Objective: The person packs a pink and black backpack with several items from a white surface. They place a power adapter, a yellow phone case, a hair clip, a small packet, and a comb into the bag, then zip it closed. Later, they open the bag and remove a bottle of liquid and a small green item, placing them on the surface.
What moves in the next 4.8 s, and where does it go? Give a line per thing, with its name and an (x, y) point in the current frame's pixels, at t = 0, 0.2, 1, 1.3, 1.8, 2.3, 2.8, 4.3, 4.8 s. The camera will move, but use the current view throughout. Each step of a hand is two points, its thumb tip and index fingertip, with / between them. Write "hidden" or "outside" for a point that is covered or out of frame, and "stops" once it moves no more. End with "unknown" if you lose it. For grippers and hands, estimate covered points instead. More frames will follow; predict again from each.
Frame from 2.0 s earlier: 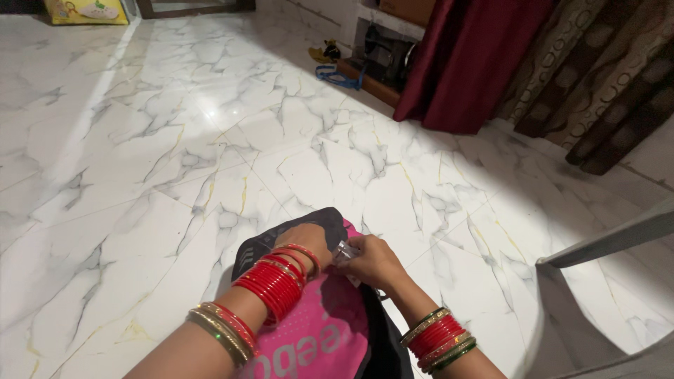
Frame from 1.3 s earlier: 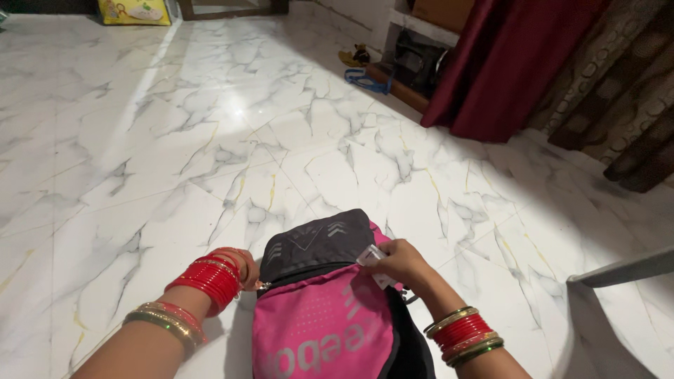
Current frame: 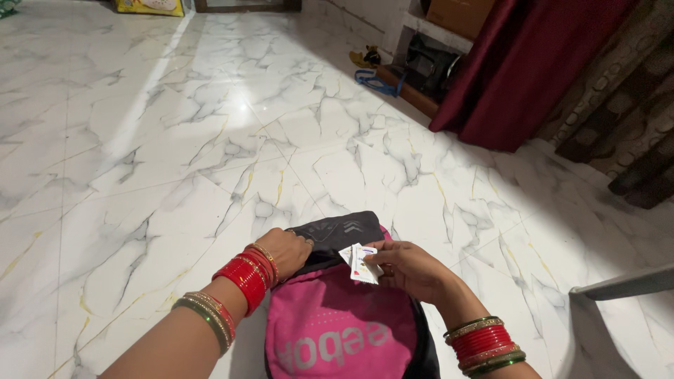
pink and black backpack: (342, 300) (350, 300) (349, 307) (349, 307) (357, 307) (354, 310) (367, 309) (367, 309) (353, 309)
small white sachet: (351, 256) (347, 261) (334, 271) (332, 271) (332, 271) (342, 271) stops
small white sachet: (364, 264) (364, 268) (342, 270) (339, 269) (340, 265) (364, 267) (649, 218) hidden hidden
left hand: (298, 252)/(303, 243) (313, 250)/(312, 245) (329, 254)/(326, 250) (334, 253)/(327, 250) (335, 251)/(326, 248) (335, 245)/(326, 244) (523, 217)/(507, 217) (534, 240)/(519, 236) (316, 253)/(308, 247)
right hand: (368, 256)/(360, 253) (367, 258)/(357, 258) (352, 263)/(345, 267) (350, 266)/(342, 265) (343, 260)/(346, 259) (362, 251)/(364, 254) (657, 199)/(638, 200) outside (371, 289)/(378, 278)

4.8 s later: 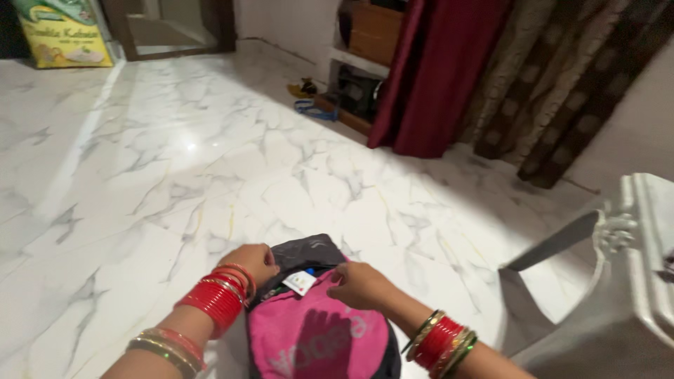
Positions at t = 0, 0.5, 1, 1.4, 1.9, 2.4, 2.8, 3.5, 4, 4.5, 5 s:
pink and black backpack: (316, 314) (315, 307) (321, 303) (325, 308) (327, 310) (323, 313) (324, 313) (329, 313) (339, 309) (328, 304) (326, 303)
left hand: (276, 270)/(268, 266) (269, 283)/(256, 286) (254, 282)/(233, 287) (241, 307)/(239, 305) (240, 301)/(235, 302) (237, 314)/(233, 311) (248, 317)/(243, 316) (258, 291)/(251, 295) (299, 263)/(290, 268) (311, 284)/(303, 261) (308, 276)/(304, 265)
right hand: (330, 293)/(337, 282) (300, 286)/(297, 275) (261, 300)/(276, 285) (251, 295)/(263, 297) (262, 292)/(268, 291) (258, 294)/(263, 294) (279, 299)/(278, 291) (283, 290)/(287, 288) (354, 260)/(358, 255) (328, 264)/(332, 265) (325, 265)/(334, 267)

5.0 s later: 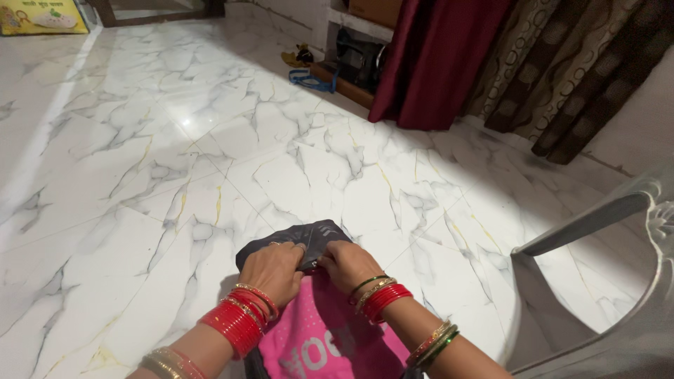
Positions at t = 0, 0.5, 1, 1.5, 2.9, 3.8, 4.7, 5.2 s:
pink and black backpack: (321, 305) (323, 307) (321, 308) (323, 310) (320, 315) (318, 326) (367, 295) (348, 275)
left hand: (300, 272)/(296, 259) (295, 274)/(299, 257) (307, 277)/(302, 264) (307, 278)/(302, 267) (301, 286)/(297, 275) (323, 345)/(313, 281) (337, 244)/(350, 215) (341, 294)/(343, 262)
right hand: (320, 259)/(331, 261) (324, 269)/(327, 261) (320, 266)/(330, 270) (319, 271)/(330, 271) (359, 265)/(363, 270) (376, 352)/(404, 369) (394, 230)/(374, 216) (429, 237)/(431, 193)

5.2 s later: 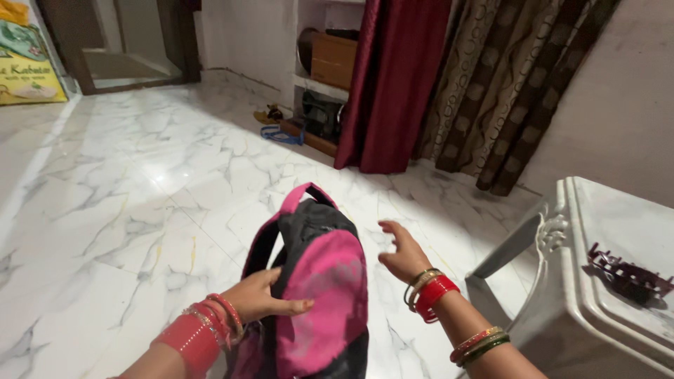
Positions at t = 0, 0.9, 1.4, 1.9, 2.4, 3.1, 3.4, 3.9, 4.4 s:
pink and black backpack: (311, 290) (318, 291) (326, 288) (319, 289) (321, 289) (336, 284) (326, 289) (324, 292) (324, 301)
left hand: (303, 303)/(308, 282) (295, 230)/(274, 255) (315, 236)/(300, 259) (333, 245)/(329, 236) (334, 257)/(316, 249) (302, 255)/(292, 263) (318, 250)/(313, 258) (286, 273)/(268, 263) (288, 277)/(267, 294)
right hand: (380, 257)/(379, 221) (370, 275)/(362, 265) (371, 258)/(372, 251) (349, 271)/(354, 259) (348, 267)/(358, 255) (393, 248)/(389, 236) (355, 281)/(348, 235) (331, 278)/(315, 253) (307, 274)/(308, 260)

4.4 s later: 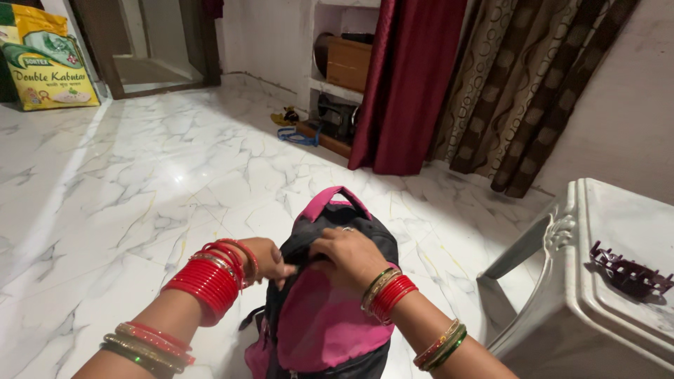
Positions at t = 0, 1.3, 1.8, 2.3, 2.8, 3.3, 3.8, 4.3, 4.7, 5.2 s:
pink and black backpack: (332, 295) (361, 294) (360, 292) (372, 293) (382, 302) (371, 302) (324, 297) (330, 285) (347, 283) (373, 240)
left hand: (297, 271)/(277, 287) (328, 263)/(317, 279) (322, 274)/(308, 281) (376, 274)/(359, 212) (381, 257)/(362, 244) (370, 231)/(362, 240) (319, 222)/(282, 198) (323, 216)/(311, 211) (348, 202)/(333, 197) (345, 163)/(320, 148)
right hand: (315, 268)/(316, 255) (411, 241)/(414, 233) (410, 243)/(409, 234) (385, 258)/(386, 245) (407, 275)/(438, 216) (411, 264)/(412, 264) (373, 262)/(366, 254) (374, 235)/(392, 203) (359, 231)/(368, 201) (418, 149)/(417, 160)

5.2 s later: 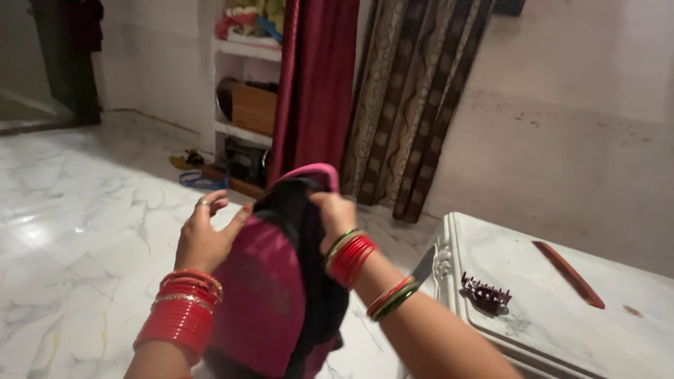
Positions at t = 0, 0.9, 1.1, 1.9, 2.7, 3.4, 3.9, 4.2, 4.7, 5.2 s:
pink and black backpack: (279, 279) (315, 226) (333, 230) (294, 259) (300, 203) (293, 261) (291, 252) (275, 262) (274, 242) (259, 241)
left hand: (246, 210)/(221, 197) (249, 249)/(279, 250) (243, 234)/(268, 240) (194, 198)/(189, 216) (228, 234)/(256, 228) (176, 212)/(220, 239) (184, 206)/(230, 215) (178, 204)/(219, 207) (155, 226)/(198, 221) (144, 242)/(181, 233)
right hand: (313, 193)/(314, 201) (383, 98)/(360, 93) (429, 118)/(405, 110) (389, 231)/(378, 229) (387, 115)/(371, 117) (398, 217)/(378, 224) (382, 227)/(366, 220) (360, 235)/(342, 241) (364, 236)/(351, 228) (358, 201)/(340, 195)

